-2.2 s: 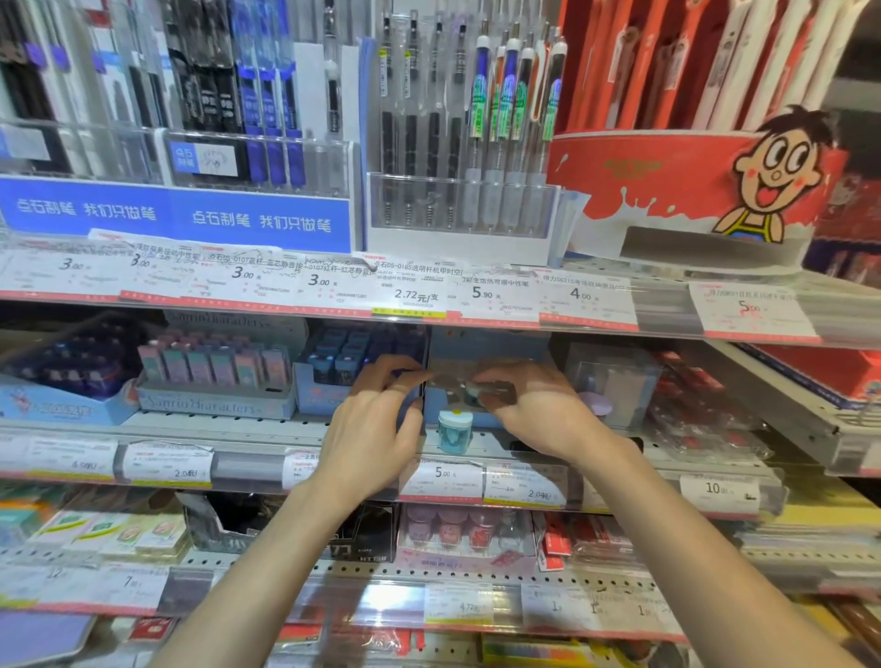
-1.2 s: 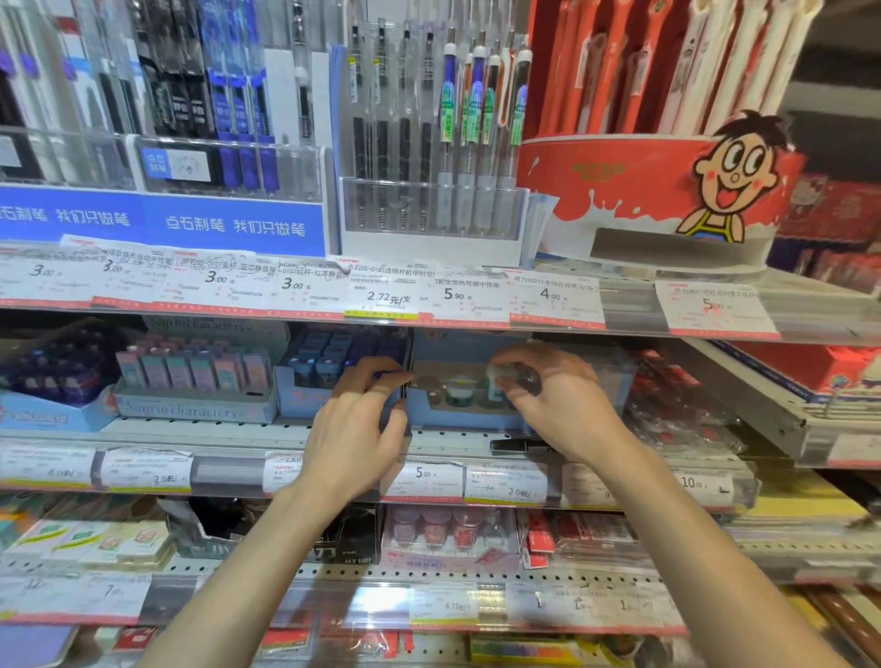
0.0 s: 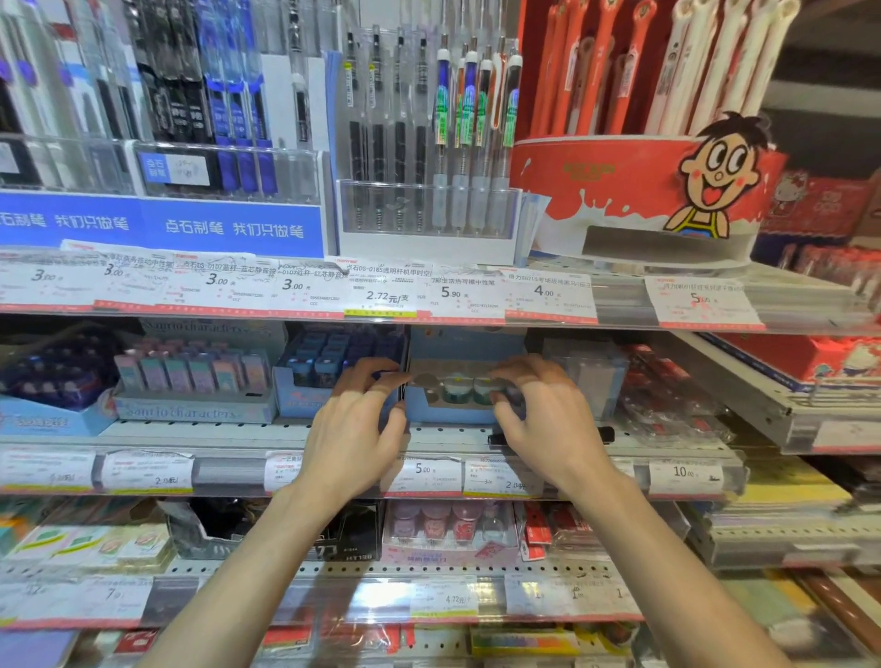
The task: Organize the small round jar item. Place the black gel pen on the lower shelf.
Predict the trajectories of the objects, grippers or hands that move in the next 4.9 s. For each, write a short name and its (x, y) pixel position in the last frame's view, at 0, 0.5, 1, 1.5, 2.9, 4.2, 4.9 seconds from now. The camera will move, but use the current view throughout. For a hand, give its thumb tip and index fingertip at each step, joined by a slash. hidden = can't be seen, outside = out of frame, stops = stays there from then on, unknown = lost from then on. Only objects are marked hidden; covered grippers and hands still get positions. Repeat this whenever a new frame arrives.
small purple round jar: hidden (563, 402) (522, 414) (505, 534) (505, 531) (498, 518) (498, 518)
black marker pen: (595, 435) (595, 435) (595, 435) (595, 435) (595, 435) (558, 437) (552, 420)
left hand: (396, 405)/(406, 378) (397, 408)/(405, 382) (413, 417)/(400, 389) (460, 457)/(412, 386) (459, 453)/(412, 385) (511, 426)/(507, 414) (518, 422)/(514, 415)
right hand: (504, 396)/(495, 377) (559, 405)/(563, 390) (519, 413)/(521, 399) (510, 548)/(501, 528) (502, 533)/(499, 520) (601, 430)/(588, 415) (604, 429)/(591, 403)

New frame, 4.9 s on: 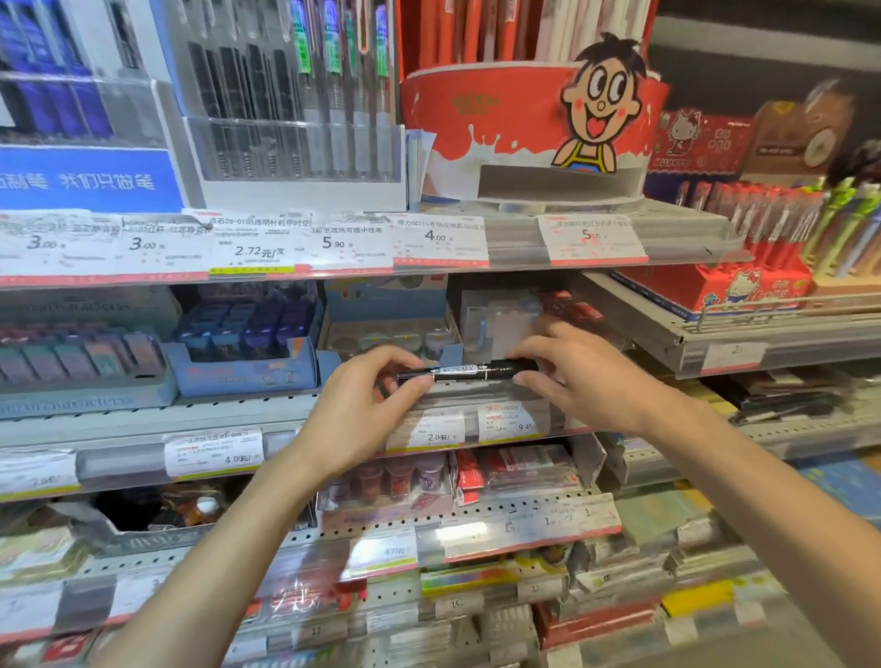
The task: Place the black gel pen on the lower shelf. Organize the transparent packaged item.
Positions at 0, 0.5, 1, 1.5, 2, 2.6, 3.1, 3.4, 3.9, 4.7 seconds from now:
black marker pen: (465, 370) (687, 510) (838, 529) (665, 514) hidden hidden hidden hidden hidden hidden
clear plastic pack with red label: (512, 464) (512, 464) (512, 464) (512, 464) (512, 464) (522, 466) (516, 469) (512, 470) (553, 483) (612, 326)
left hand: (429, 376)/(426, 369) (502, 458)/(502, 445) (576, 514)/(568, 497) (510, 492)/(498, 460) (504, 496)/(501, 467) (501, 496)/(497, 465) (497, 486)/(488, 454) (495, 482)/(484, 458) (534, 502)/(524, 468) (533, 337)/(519, 309)
right hand: (515, 373)/(505, 351) (600, 452)/(581, 424) (661, 508)/(641, 482) (602, 506)/(597, 488) (540, 459)/(542, 453) (558, 470)/(554, 445) (555, 480)/(539, 453) (550, 479)/(532, 440) (599, 501)/(575, 459) (653, 360)/(649, 329)

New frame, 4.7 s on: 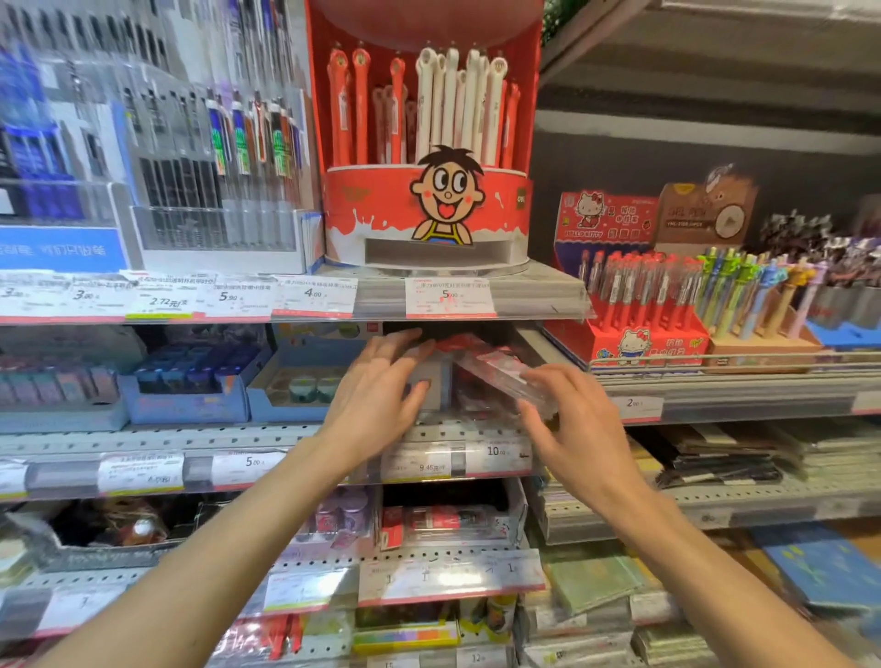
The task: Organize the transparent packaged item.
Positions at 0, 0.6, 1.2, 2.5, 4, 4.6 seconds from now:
clear plastic pack with red label: (443, 523) (443, 523) (443, 523) (443, 525) (503, 406) (476, 368)
left hand: (425, 381)/(421, 357) (412, 399)/(425, 364) (410, 401)/(417, 375) (417, 541)/(418, 514) (427, 395)/(417, 361) (406, 391)/(417, 350)
right hand: (523, 405)/(525, 377) (510, 390)/(519, 387) (499, 392)/(498, 372) (468, 543)/(472, 507) (523, 435)/(526, 408) (457, 383)/(495, 367)

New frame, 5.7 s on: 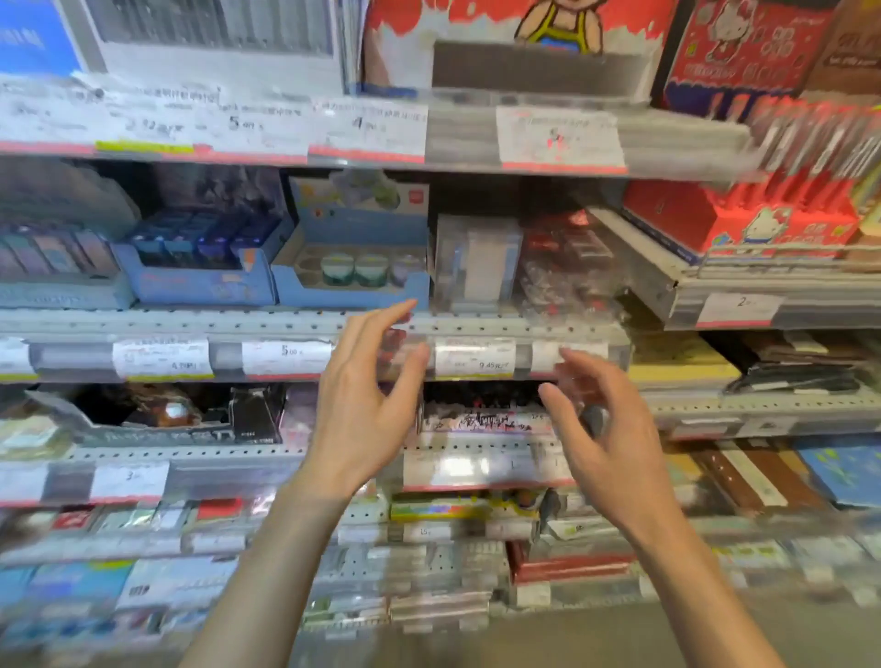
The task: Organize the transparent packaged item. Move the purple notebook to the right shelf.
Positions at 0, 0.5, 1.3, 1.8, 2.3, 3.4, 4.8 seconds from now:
left hand: (420, 347)/(416, 304) (344, 525)/(335, 486) outside outside outside outside outside
right hand: (548, 391)/(559, 354) (454, 532)/(456, 506) (45, 561)/(47, 533) outside outside outside outside

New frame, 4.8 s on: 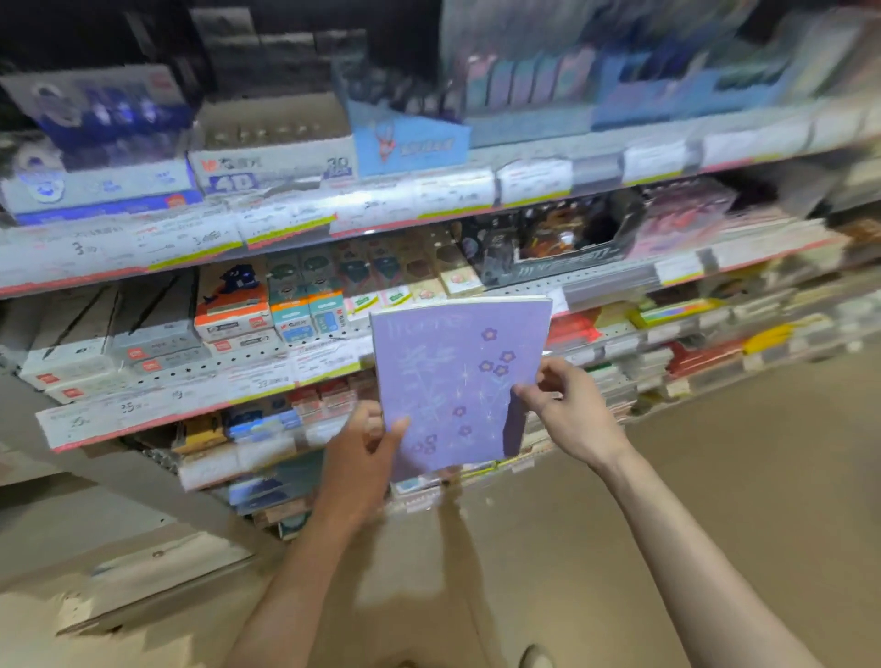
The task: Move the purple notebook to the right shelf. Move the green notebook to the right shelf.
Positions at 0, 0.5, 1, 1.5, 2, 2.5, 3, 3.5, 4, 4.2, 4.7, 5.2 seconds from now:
purple floral notebook: (458, 384) (792, 281) outside outside outside outside outside outside outside stops
green floral notebook: hidden hidden hidden hidden hidden hidden outside outside outside outside outside (833, 240)
left hand: (407, 417)/(398, 421) (735, 309)/(727, 307) outside outside outside outside outside outside outside/(860, 135) outside/(858, 135) outside (827, 233)/(796, 234)
right hand: (520, 389)/(523, 389) (879, 287)/outside outside outside outside outside outside outside outside outside outside (850, 221)/(846, 232)

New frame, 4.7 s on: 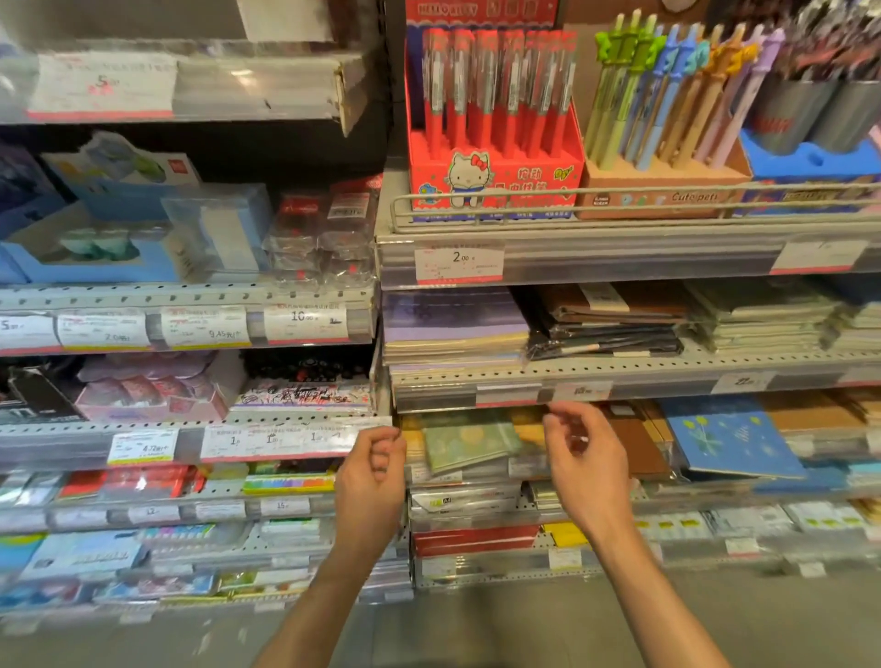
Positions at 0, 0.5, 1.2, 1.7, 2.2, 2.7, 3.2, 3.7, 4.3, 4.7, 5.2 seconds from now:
green floral notebook: (469, 442) (466, 443) (474, 457) (547, 513) (698, 452) (825, 393) (809, 335) (806, 302) (775, 297) (762, 300) (762, 300)
left hand: (396, 440)/(400, 436) (440, 433)/(426, 423) (437, 447)/(431, 424) (504, 507)/(503, 510) (658, 442)/(652, 431) (810, 369)/(802, 363) (823, 351)/(762, 308) (816, 308)/(763, 287) (780, 298)/(741, 304) (757, 323)/(740, 304) (586, 430)/(578, 424)
right hand: (552, 418)/(549, 405) (499, 421)/(506, 433) (515, 445)/(518, 432) (604, 546)/(600, 514) (760, 493)/(765, 458) outside (868, 332)/(853, 323) outside (857, 290)/(832, 293) (879, 319)/outside (678, 429)/(667, 426)

